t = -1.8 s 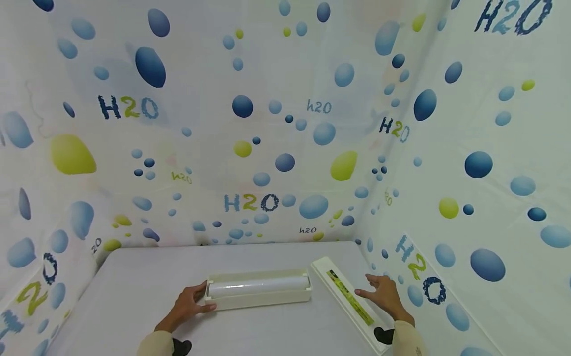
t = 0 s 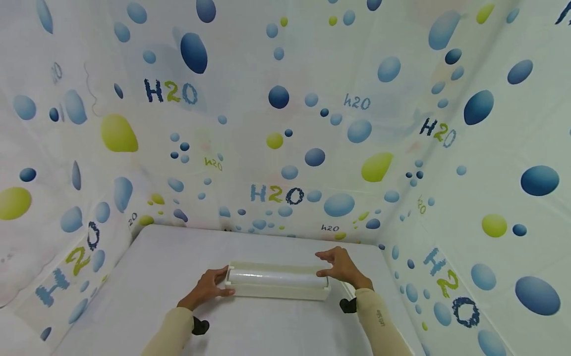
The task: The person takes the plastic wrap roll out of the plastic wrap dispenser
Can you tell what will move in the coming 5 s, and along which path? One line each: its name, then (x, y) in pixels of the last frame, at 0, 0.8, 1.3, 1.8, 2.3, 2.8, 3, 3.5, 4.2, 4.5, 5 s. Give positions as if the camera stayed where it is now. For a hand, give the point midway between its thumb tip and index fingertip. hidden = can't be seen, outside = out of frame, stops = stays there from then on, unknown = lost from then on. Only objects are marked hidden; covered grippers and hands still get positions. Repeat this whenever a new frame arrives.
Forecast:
plastic wrap roll: (277, 280) (274, 280) (274, 279) (274, 278) (274, 277) (274, 276) (274, 276) (276, 272) (280, 264) (281, 255) (280, 245)
right hand: (309, 264) (306, 281) (305, 281) (305, 280) (307, 277) (308, 275) (308, 275) (308, 273) (313, 266) (313, 259) (311, 250)

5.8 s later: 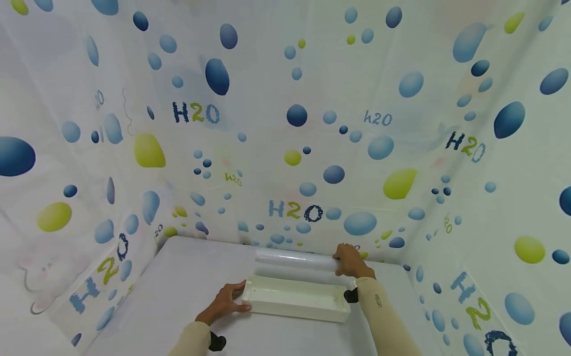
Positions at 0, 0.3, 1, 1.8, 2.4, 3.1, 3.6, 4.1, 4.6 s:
plastic wrap roll: (297, 261) (297, 261) (296, 261) (295, 269) (293, 271) stops
right hand: (327, 265) (325, 267) (323, 264) (321, 271) (319, 272) (319, 275) stops

